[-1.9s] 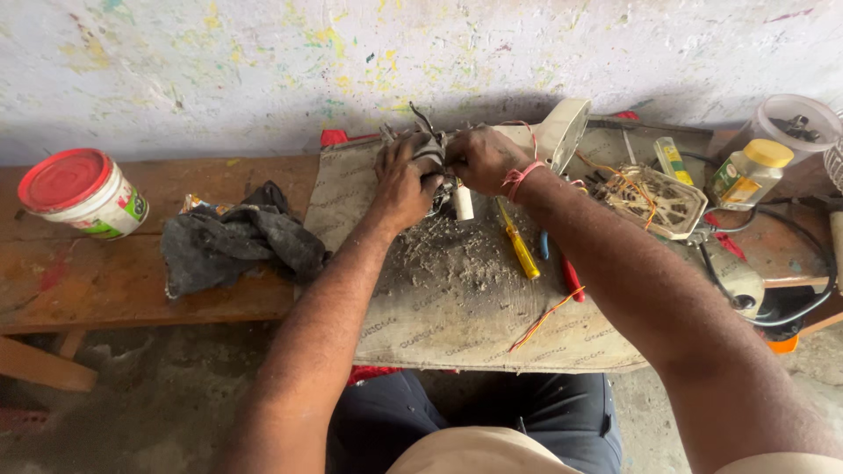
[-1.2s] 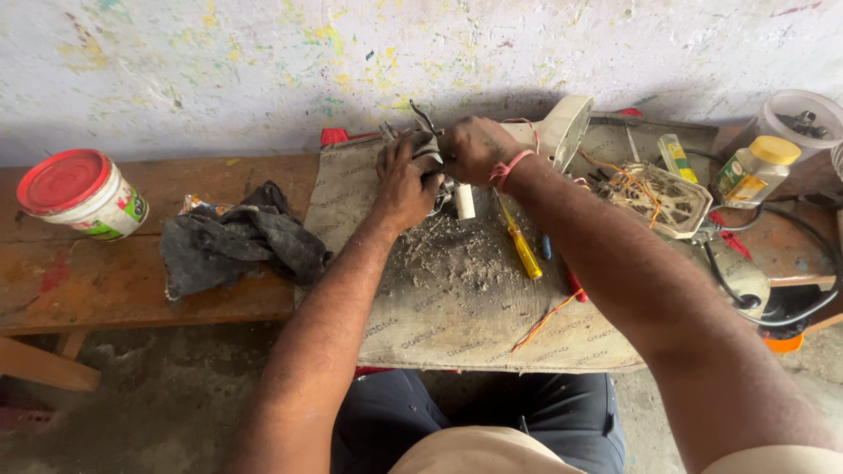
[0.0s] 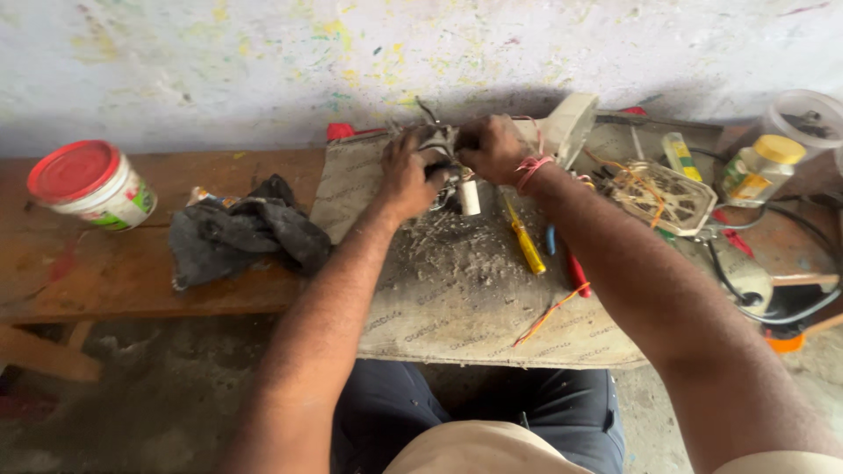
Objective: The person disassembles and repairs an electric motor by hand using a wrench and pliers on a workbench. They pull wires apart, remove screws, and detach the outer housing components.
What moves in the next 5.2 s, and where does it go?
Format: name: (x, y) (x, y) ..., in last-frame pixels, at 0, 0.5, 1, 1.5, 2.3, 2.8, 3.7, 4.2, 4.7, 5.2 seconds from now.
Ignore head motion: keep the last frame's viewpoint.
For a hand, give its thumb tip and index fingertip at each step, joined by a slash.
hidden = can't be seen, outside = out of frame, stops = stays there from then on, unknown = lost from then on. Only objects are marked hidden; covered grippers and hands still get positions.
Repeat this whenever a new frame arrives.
red-handled cutting pliers: (577, 270) (577, 270) (587, 222) (639, 180) (524, 198) (492, 142) (488, 144) (478, 145) (474, 149) (481, 163)
left hand: (449, 179)/(451, 163) (442, 164)/(435, 146) (431, 160)/(439, 144) (432, 157)/(439, 143) (437, 161)/(438, 150) (430, 149)/(433, 142) (432, 148)/(436, 134) (435, 147)/(438, 129) (433, 147)/(435, 127) (405, 131)/(403, 117)
right hand: (456, 150)/(457, 148) (544, 222)/(574, 213) (579, 233)/(601, 236) (657, 190)/(631, 160) (531, 217)/(528, 202) (498, 166)/(512, 155) (498, 168)/(515, 163) (487, 170)/(496, 154) (485, 164)/(495, 149) (493, 175)/(484, 159)

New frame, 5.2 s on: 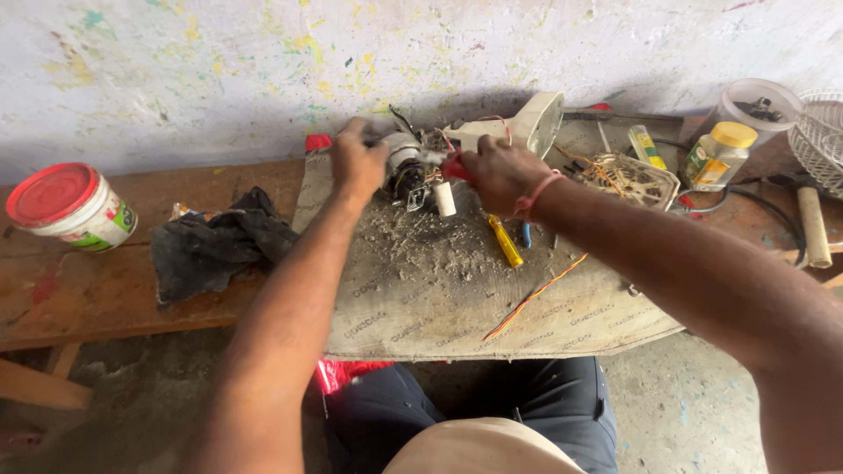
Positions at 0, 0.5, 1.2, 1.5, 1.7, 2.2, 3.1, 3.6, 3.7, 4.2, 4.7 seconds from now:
red-handled cutting pliers: (456, 166) (547, 230) (573, 235) stops
left hand: (385, 141)/(382, 127) (387, 189)/(379, 174) (409, 170)/(410, 151) (406, 177)/(412, 153) (404, 178)/(410, 155) (410, 180)/(419, 159) (423, 174)/(422, 157) (423, 178)/(426, 158) (421, 177)/(424, 159) (421, 175)/(422, 157) (419, 175)/(419, 153)
right hand: (471, 177)/(462, 163) (552, 247)/(561, 229) (492, 252)/(498, 227) (425, 183)/(438, 167) (423, 178)/(427, 172) (443, 180)/(441, 171) (447, 179)/(444, 169) (441, 177)/(438, 165) (435, 174)/(436, 166) (440, 175)/(437, 161) (440, 174)/(441, 159)

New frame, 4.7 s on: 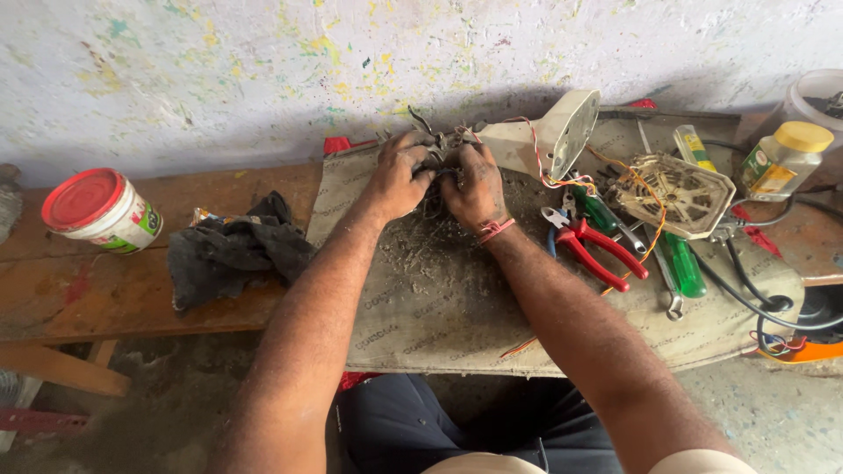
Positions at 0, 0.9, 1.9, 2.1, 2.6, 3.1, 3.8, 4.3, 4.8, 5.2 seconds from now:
left hand: (430, 176)/(430, 154) (426, 178)/(434, 159) (430, 169)/(431, 161) (437, 174)/(431, 161) (443, 166)/(433, 160) (445, 172)/(439, 173) (438, 176)/(441, 160) (441, 185)/(435, 173) (430, 184)/(433, 175) (444, 176)/(428, 174)
right hand: (449, 176)/(449, 161) (465, 174)/(462, 161) (458, 172)/(453, 160) (459, 171)/(453, 157) (453, 183)/(455, 164) (455, 180)/(457, 166) (464, 162)/(463, 157) (460, 168)/(463, 161) (461, 164)/(467, 161) (467, 157)/(472, 155)

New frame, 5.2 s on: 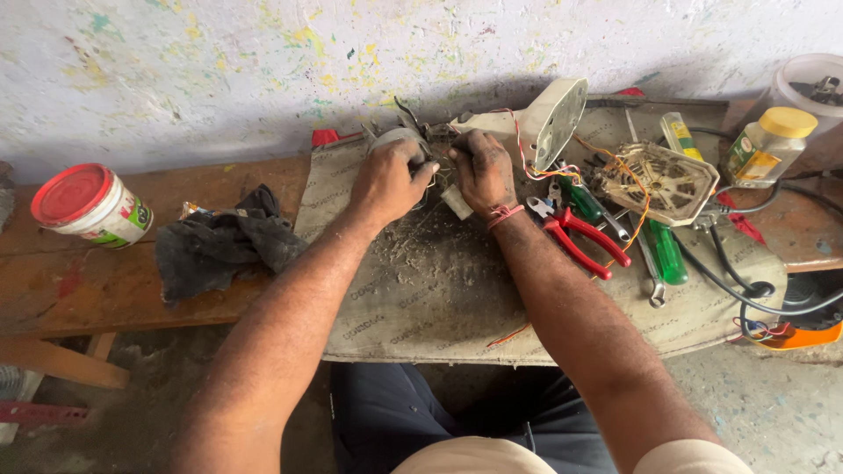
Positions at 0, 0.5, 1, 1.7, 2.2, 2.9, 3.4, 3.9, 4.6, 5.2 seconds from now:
left hand: (432, 169)/(416, 167) (431, 164)/(428, 160) (427, 169)/(422, 159) (419, 155)/(416, 150) (429, 167)/(424, 156) (426, 166)/(420, 159) (415, 159)/(410, 154) (417, 177)/(414, 166) (416, 165)/(413, 155) (380, 196)/(377, 189)
right hand: (455, 149)/(460, 147) (443, 169)/(443, 154) (441, 178)/(440, 165) (445, 187)/(439, 166) (446, 164)/(447, 158) (438, 173)/(439, 165) (436, 192)/(433, 168) (432, 175)/(434, 168) (453, 161)/(461, 161) (445, 196)/(453, 179)

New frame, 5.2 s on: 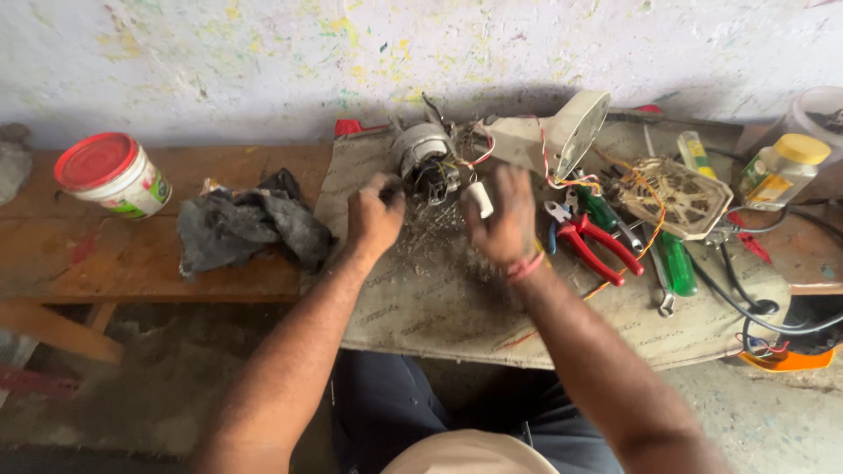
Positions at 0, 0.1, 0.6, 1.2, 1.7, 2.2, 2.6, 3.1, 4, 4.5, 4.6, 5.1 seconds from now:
left hand: (401, 190)/(398, 183) (416, 194)/(408, 187) (417, 192)/(412, 186) (427, 193)/(422, 172) (405, 194)/(406, 183) (400, 211)/(398, 192) (454, 204)/(448, 157) (425, 160)/(428, 151) (379, 166)/(369, 141) (383, 170)/(376, 153) (386, 173)/(381, 155) (410, 188)/(402, 172)
right hand: (470, 194)/(479, 178) (460, 226)/(469, 208) (460, 244)/(463, 230) (460, 245)/(462, 235) (461, 245)/(462, 238) (460, 245)/(462, 238) (461, 245)/(464, 238) (462, 246)/(463, 241) (470, 193)/(472, 176) (505, 186)/(502, 168) (501, 203)/(495, 190) (480, 219)/(479, 188)

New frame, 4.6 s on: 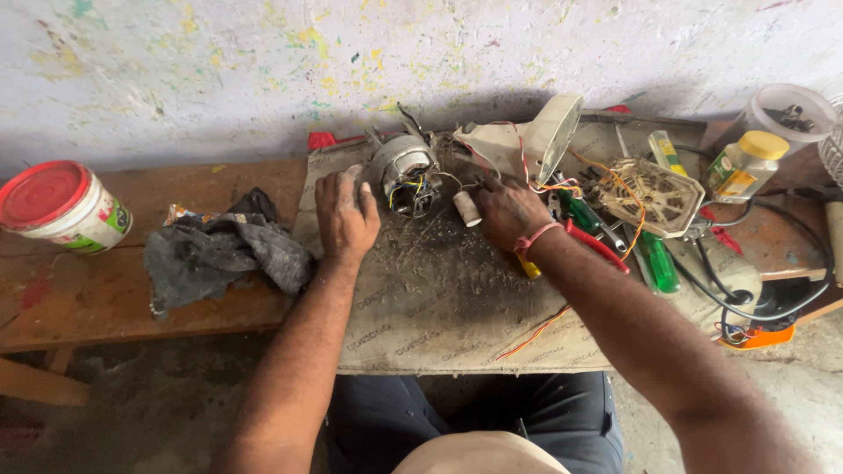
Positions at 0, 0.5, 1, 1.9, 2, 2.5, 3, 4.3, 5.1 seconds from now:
white cylindrical capacitor: (468, 208) (459, 202) hidden hidden hidden (488, 209) stops
left hand: (366, 187)/(360, 168) (392, 201)/(383, 185) (375, 206)/(369, 186) (364, 196)/(352, 194) (368, 195)/(352, 189) (373, 203)/(369, 186) (436, 162)/(403, 118) (406, 147)/(364, 102) (416, 152)/(392, 162)
right hand: (485, 210)/(478, 197) (464, 227)/(461, 195) (452, 222)/(452, 200) (451, 203)/(440, 178) (451, 209)/(436, 184) (450, 254)/(445, 224) (471, 282)/(472, 265) stops

